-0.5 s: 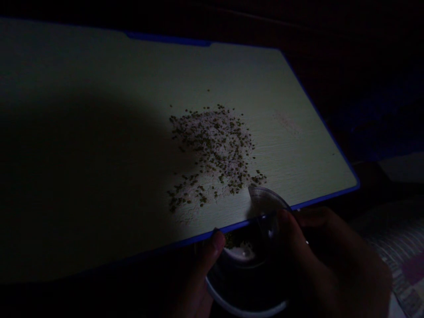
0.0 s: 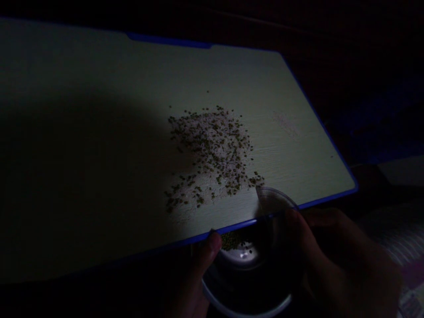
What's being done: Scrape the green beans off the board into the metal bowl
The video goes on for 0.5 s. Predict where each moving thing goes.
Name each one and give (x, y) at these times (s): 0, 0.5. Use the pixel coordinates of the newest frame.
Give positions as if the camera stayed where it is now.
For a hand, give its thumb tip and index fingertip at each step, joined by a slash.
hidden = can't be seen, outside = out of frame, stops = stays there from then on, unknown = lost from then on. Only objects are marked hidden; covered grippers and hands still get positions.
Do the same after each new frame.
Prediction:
round metal bowl: (248, 261) (260, 259)
clear semicircular plastic scraper: (276, 211) (283, 205)
left hand: (213, 228)/(199, 201) (227, 230)/(205, 199)
right hand: (288, 213)/(288, 230) (293, 207)/(295, 219)

